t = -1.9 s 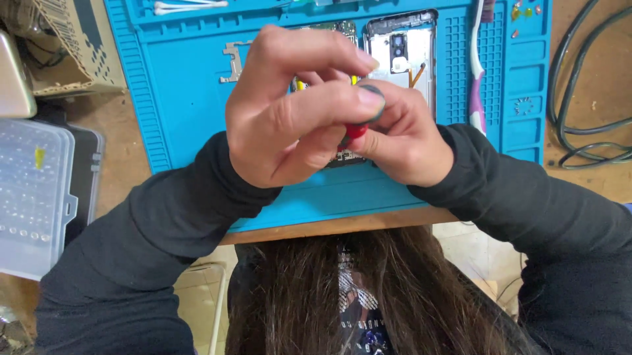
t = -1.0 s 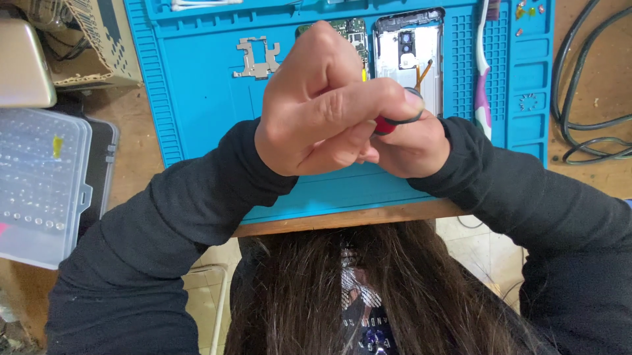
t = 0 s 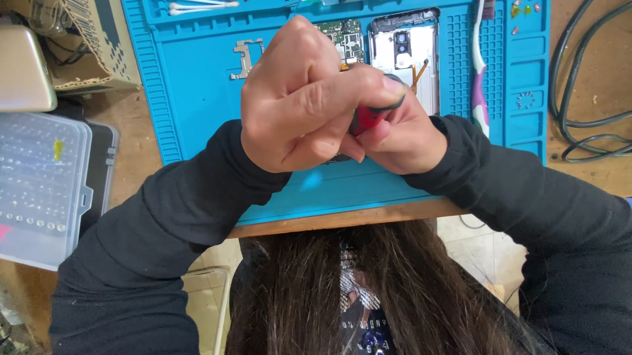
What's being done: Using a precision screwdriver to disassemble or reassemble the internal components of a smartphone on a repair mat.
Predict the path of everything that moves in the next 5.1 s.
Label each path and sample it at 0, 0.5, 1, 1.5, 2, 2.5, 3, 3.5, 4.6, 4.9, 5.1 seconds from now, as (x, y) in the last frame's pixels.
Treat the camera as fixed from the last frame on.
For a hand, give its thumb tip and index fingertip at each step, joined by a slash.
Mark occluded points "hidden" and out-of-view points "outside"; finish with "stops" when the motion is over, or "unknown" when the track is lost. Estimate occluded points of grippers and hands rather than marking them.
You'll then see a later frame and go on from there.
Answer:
red and black precision screwdriver: (368, 117) (371, 124) (363, 115) (360, 122) (356, 117) (361, 110) (364, 114) (363, 127) (356, 135) stops
left hand: (342, 96)/(388, 82) (344, 130)/(391, 92) (342, 96)/(382, 82) (315, 145)/(377, 95) (318, 132)/(376, 88) (325, 124)/(379, 77) (331, 131)/(386, 84) (339, 136)/(391, 101) (358, 160)/(382, 112) (347, 152)/(377, 108) (359, 142)/(385, 112)
right hand: (376, 132)/(347, 121) (360, 121)/(356, 121) (345, 154)/(361, 97) (367, 161)/(356, 113) (362, 154)/(357, 96) (343, 147)/(362, 99) (351, 141)/(370, 90) (367, 126)/(382, 74) (360, 157)/(373, 91) (370, 139)/(380, 74) (361, 141)/(378, 76)

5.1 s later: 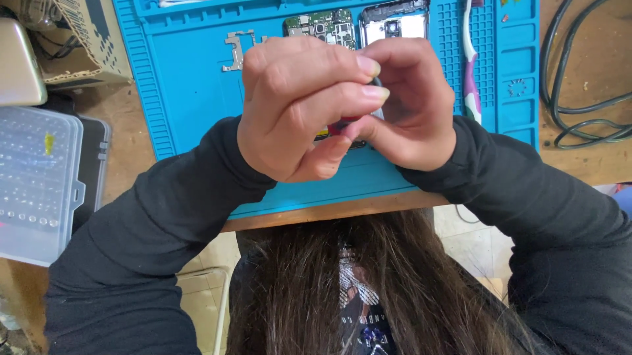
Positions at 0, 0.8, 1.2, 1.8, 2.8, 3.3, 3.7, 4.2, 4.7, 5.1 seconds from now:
red and black precision screwdriver: (348, 120) (352, 114) (355, 116) (358, 120) (357, 121) (363, 123) (363, 118) (365, 119) stops
left hand: (350, 123)/(375, 94) (341, 129)/(374, 85) (340, 132)/(378, 90) (345, 138)/(379, 93) (340, 144)/(375, 94) (341, 141)/(378, 90) (345, 139)/(375, 88) (344, 141)/(380, 90) (348, 143)/(382, 88) (348, 145)/(382, 92)
right hand: (353, 126)/(369, 61) (358, 117)/(378, 43) (357, 128)/(384, 41) (355, 147)/(380, 53) (347, 141)/(341, 103) (355, 145)/(329, 96) (354, 144)/(338, 112) (354, 143)/(337, 116) (357, 140)/(350, 117) (358, 139)/(349, 118)

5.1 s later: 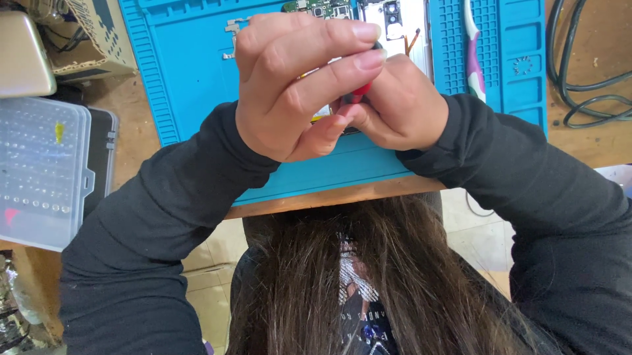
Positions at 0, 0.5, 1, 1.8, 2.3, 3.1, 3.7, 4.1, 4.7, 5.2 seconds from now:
left hand: (338, 117)/(371, 62) (340, 117)/(371, 64) (338, 119)/(371, 63) (342, 115)/(370, 67) stops

